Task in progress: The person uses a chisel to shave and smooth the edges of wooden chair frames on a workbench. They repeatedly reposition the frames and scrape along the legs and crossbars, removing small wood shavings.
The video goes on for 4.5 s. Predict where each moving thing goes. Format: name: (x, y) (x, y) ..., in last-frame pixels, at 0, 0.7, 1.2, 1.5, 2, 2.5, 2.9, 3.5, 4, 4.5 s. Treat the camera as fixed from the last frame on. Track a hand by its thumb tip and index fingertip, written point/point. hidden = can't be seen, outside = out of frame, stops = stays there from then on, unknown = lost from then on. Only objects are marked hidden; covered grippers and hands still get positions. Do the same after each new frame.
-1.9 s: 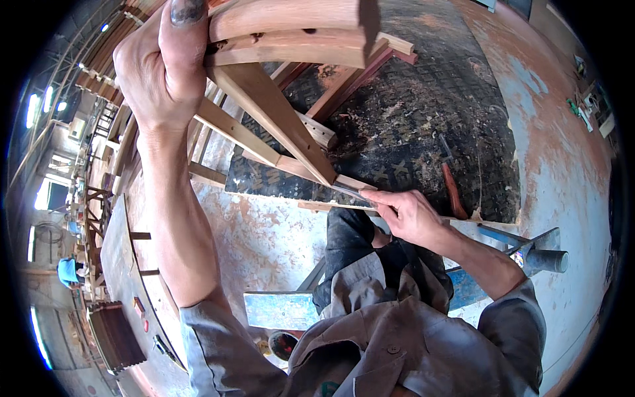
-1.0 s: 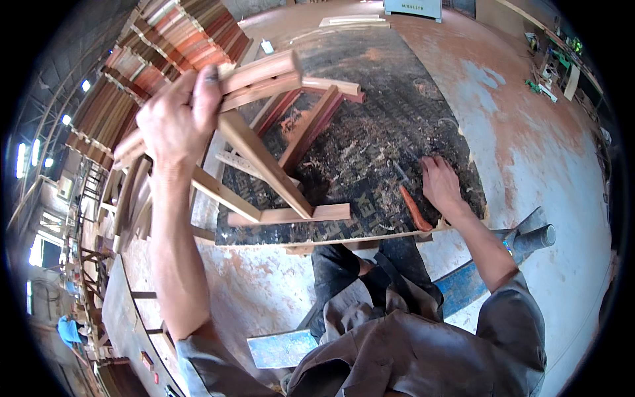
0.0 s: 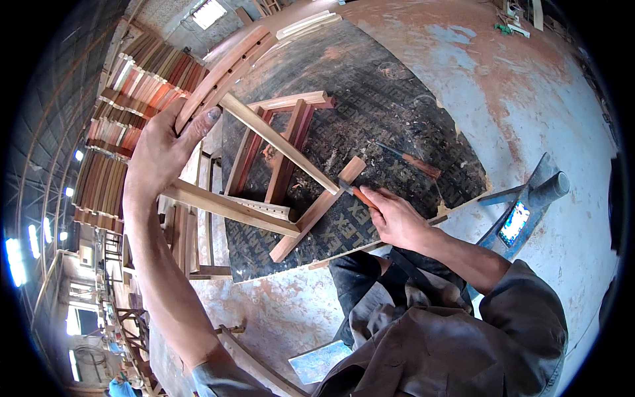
light wooden chair frame with two slats: (270, 139) (270, 136) (270, 138) (271, 137) (271, 140) (270, 137) (270, 142) (278, 151) (276, 163) (280, 160)
flat chisel with red-orange handle: (363, 198) (350, 191) (350, 214) (338, 201) (340, 208) (344, 207) (335, 202) (331, 247) (307, 235) (307, 247)
left hand: (215, 112)/(196, 115) (216, 106)/(195, 124) (220, 107)/(194, 117) (229, 109)/(200, 120) (223, 107)/(197, 119) (226, 107)/(198, 119) (223, 110)/(198, 121) (244, 94)/(196, 136) (224, 95)/(185, 154) (237, 86)/(192, 143)
right hand: (375, 211)/(361, 185) (356, 205)/(345, 181) (369, 232)/(357, 207) (354, 224)/(342, 197) (360, 233)/(348, 206) (363, 234)/(348, 205) (354, 227)/(342, 200) (353, 266)/(335, 241) (336, 258)/(314, 234) (329, 272)/(311, 241)

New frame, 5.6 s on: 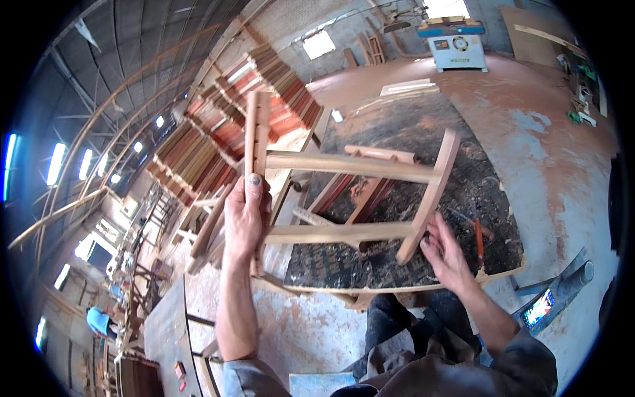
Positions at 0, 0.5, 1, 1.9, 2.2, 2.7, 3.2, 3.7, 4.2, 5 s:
light wooden chair frame with two slats: (347, 169) (380, 240) (315, 212) (368, 218) (378, 211) (370, 200) (374, 192) (373, 191) (370, 194) (373, 197)
narrow chisel with brown handle: (470, 222) (470, 222) (470, 222) (470, 222) (470, 222) (470, 222) (464, 229) (465, 230) (468, 221) (431, 269)
left hand: (254, 174)/(266, 192) (279, 259)/(305, 251) (347, 262)/(364, 263) (321, 176)/(297, 160) (348, 168)/(316, 157) (356, 157)/(305, 177) (349, 159)/(321, 148) (347, 156)/(317, 149) (339, 155)/(312, 151) (331, 167)/(303, 145)
right hand: (422, 246)/(438, 211) (443, 156)/(450, 125) (341, 158)/(338, 134) (397, 202)/(377, 182) (486, 233)/(488, 217) (475, 248)/(482, 235) (477, 235)/(479, 227) (476, 241)/(479, 228) (472, 242)/(475, 230) (437, 293)/(442, 280)

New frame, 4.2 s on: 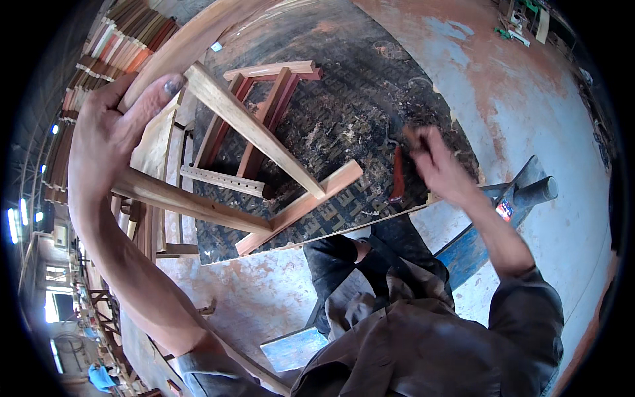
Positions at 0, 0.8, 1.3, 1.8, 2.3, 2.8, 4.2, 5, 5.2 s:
light wooden chair frame with two slats: (250, 129) (257, 132) (250, 133) (253, 125) (243, 126) (245, 129) (240, 146) (247, 126) (244, 123)
narrow chisel with brown handle: (410, 136) (370, 208) (355, 207) (348, 200) (344, 201) (345, 201) (321, 209) (323, 203) (327, 205)
left hand: (178, 86)/(154, 96) (168, 112)/(136, 95) (163, 85)/(138, 111) (177, 78)/(153, 100) (163, 69)/(140, 99) (159, 72)/(135, 96) (208, 142)/(155, 130) (211, 63)/(147, 88) (196, 64)/(137, 111)
right hand: (415, 159)/(415, 144) (382, 231)/(385, 214) (362, 229)/(357, 206) (361, 233)/(347, 203) (358, 234)/(342, 203) (357, 237)/(341, 203) (360, 238)/(346, 208) (362, 230)/(345, 203) (362, 225)/(346, 202)

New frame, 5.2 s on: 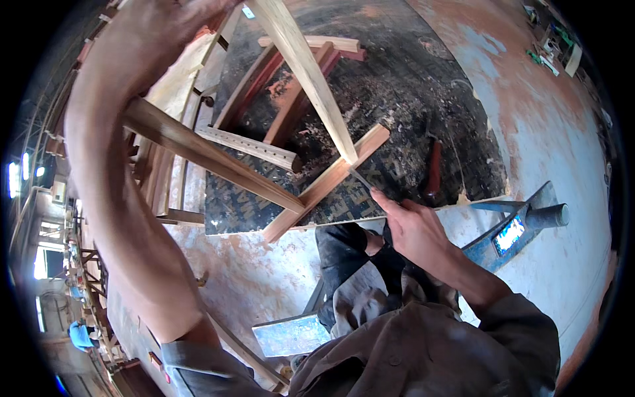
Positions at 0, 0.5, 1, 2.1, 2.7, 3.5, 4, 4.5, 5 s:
light wooden chair frame with two slats: (308, 74) (304, 67) (290, 72) (295, 72) (289, 80) (328, 72) (352, 73) (339, 71) (339, 61)
narrow chisel with brown handle: (369, 187) (368, 183) (368, 180) (365, 172) (358, 166) (348, 205) (346, 205) (336, 207) (375, 176)
left hand: outside/(175, 38) outside/(183, 51) outside/(169, 55) outside/(200, 21) outside/(174, 48) outside/(195, 19) outside/(232, 4) outside/(209, 24) (286, 20)/(204, 66)
right hand: (391, 215)/(378, 189) (392, 215)/(379, 190) (393, 209)/(375, 183) (390, 195)/(374, 173) (384, 192)/(366, 169) (374, 232)/(356, 204) (367, 239)/(350, 207) (360, 240)/(342, 204) (389, 215)/(383, 180)

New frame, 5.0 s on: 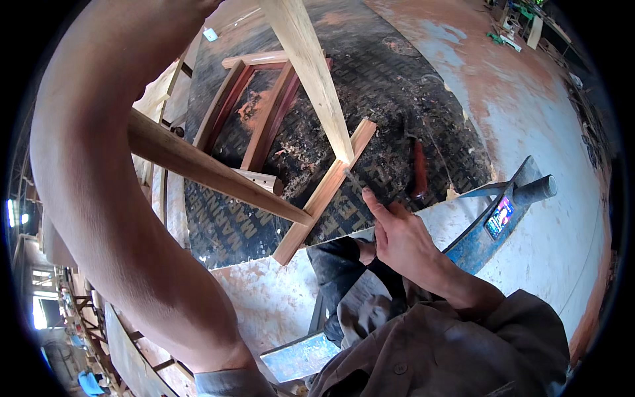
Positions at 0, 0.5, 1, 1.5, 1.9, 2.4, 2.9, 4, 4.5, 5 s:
light wooden chair frame with two slats: (316, 74) (298, 88) (295, 84) (295, 81) (305, 81) (283, 77) (283, 85) (274, 90) (272, 94) (285, 78)
narrow chisel with brown handle: (360, 188) (352, 184) (360, 179) (362, 175) (361, 168) (364, 178) (366, 171) (367, 164) stops
left hand: (254, 34)/(169, 97) (240, 49)/(161, 111) (228, 49)/(153, 110) (233, 17)/(157, 81) outside/(162, 59) outside/(144, 58) outside/(155, 47) outside/(156, 56) outside/(156, 56) outside/(172, 26)
right hand: (380, 224)/(369, 190) (379, 218)/(365, 185) (393, 209)/(370, 179) (396, 202)/(370, 176) (394, 193)/(370, 172) (397, 198)/(373, 177) (385, 179)/(365, 163) (406, 180)/(377, 165) stops

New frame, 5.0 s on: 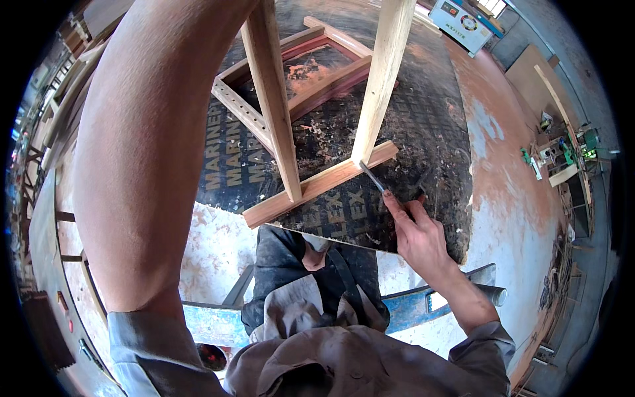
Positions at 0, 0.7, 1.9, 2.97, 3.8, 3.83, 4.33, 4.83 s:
light wooden chair frame with two slats: (384, 74) (384, 78) (389, 84) (401, 77) (398, 73) (397, 74) (384, 83) (393, 89)
narrow chisel with brown handle: (380, 187) (368, 181) (375, 188) (364, 181) (365, 180) (363, 182) (310, 224) (303, 214)
right hand: (400, 223)/(387, 194) (391, 217)/(375, 188) (395, 222)/(378, 192) (384, 214)/(370, 185) (376, 203)/(367, 176) (378, 205)/(369, 178) (329, 260)/(319, 228) (321, 252)/(309, 221)

